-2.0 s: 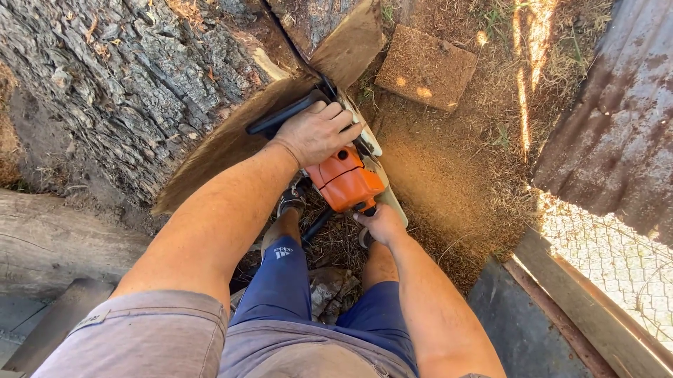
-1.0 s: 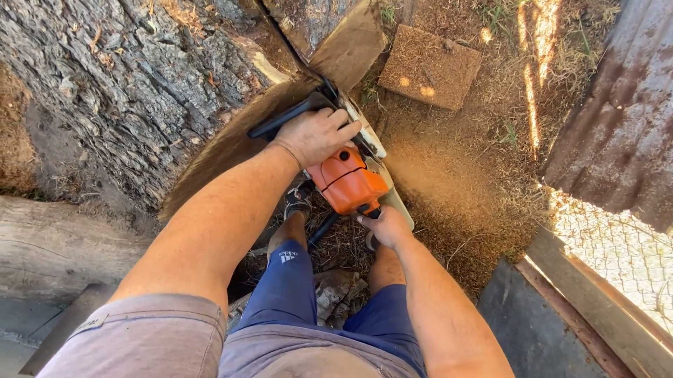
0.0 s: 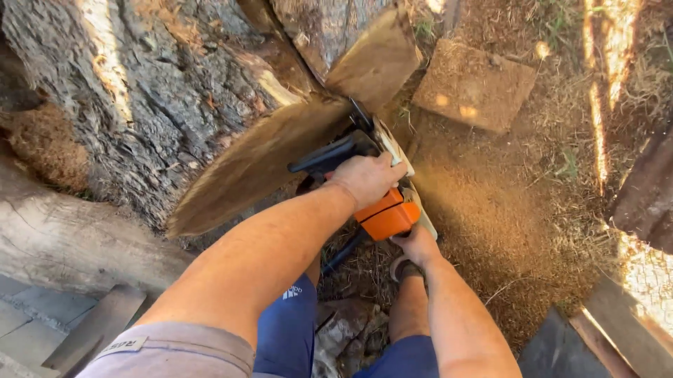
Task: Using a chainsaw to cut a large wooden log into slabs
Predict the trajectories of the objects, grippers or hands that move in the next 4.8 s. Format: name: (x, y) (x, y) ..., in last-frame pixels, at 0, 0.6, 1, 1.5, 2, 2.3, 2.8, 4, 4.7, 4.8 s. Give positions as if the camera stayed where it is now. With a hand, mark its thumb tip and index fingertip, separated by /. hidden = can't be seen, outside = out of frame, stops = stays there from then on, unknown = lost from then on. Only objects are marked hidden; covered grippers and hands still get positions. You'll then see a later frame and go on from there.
orange and white chainsaw: (381, 201) (381, 202) (379, 196) (378, 196) (372, 197) (369, 201) (366, 198) (365, 192) stops
left hand: (397, 185)/(397, 173) (398, 182)/(401, 170) (395, 180)/(397, 161) (392, 180)/(392, 167) (383, 177)/(386, 166) (375, 181)/(384, 167) (376, 178)/(359, 164) (371, 171)/(361, 149) (369, 169)/(362, 143) (369, 169)/(362, 142)
right hand: (385, 237)/(396, 234) (388, 235)/(396, 230) (391, 235)/(399, 235) (388, 237)/(398, 223) (374, 229)/(381, 228) (376, 235)/(388, 222) (378, 223)/(382, 227) (381, 234)/(386, 233) (385, 241)/(389, 241) (384, 242)/(389, 244)

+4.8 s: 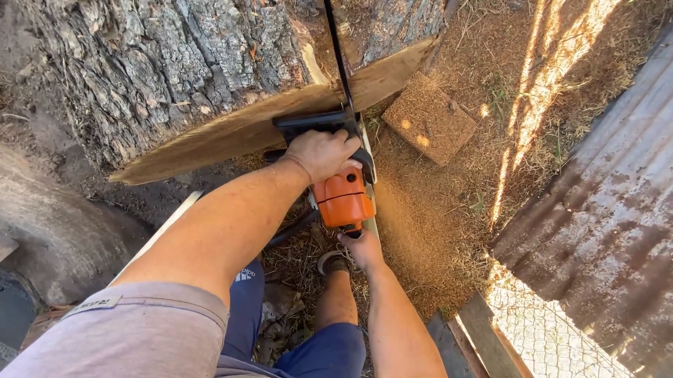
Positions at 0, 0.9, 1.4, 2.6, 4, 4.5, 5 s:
orange and white chainsaw: (339, 183) (339, 188) (345, 196) (343, 186) stops
left hand: (355, 166)/(355, 140) (355, 169)/(377, 160) (359, 177)/(381, 169) (356, 166)/(379, 158) (348, 162)/(376, 157) stops
right hand: (341, 234)/(343, 237) (340, 229)/(344, 235) (341, 227)/(349, 219) (346, 226)/(350, 230) (341, 224)/(346, 225) (341, 230)/(346, 234) (342, 228)/(349, 234)

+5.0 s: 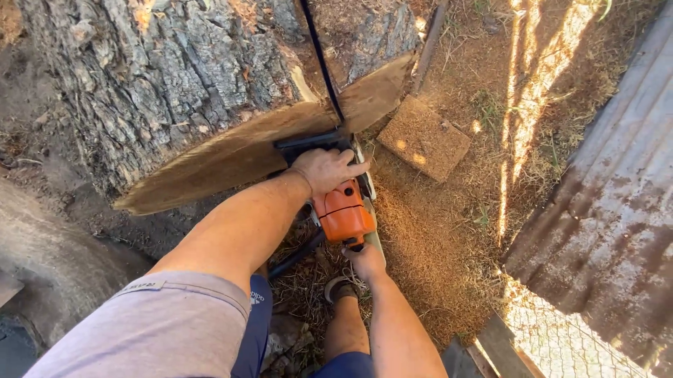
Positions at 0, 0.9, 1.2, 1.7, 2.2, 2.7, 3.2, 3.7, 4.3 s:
left hand: (348, 178)/(368, 165) (358, 177)/(363, 167) (357, 178)/(362, 167) (353, 176)/(361, 167) (356, 185)/(361, 173) (361, 190)/(373, 176) (363, 187)/(376, 172) (365, 184)/(376, 171) (360, 189)/(377, 176)
right hand: (341, 241)/(349, 248) (343, 242)/(350, 252) (341, 243)/(351, 253) (341, 247)/(349, 256) (342, 242)/(349, 251) (344, 237)/(351, 239) (347, 240)/(354, 244) (348, 238)/(353, 240) (353, 235)/(357, 239)

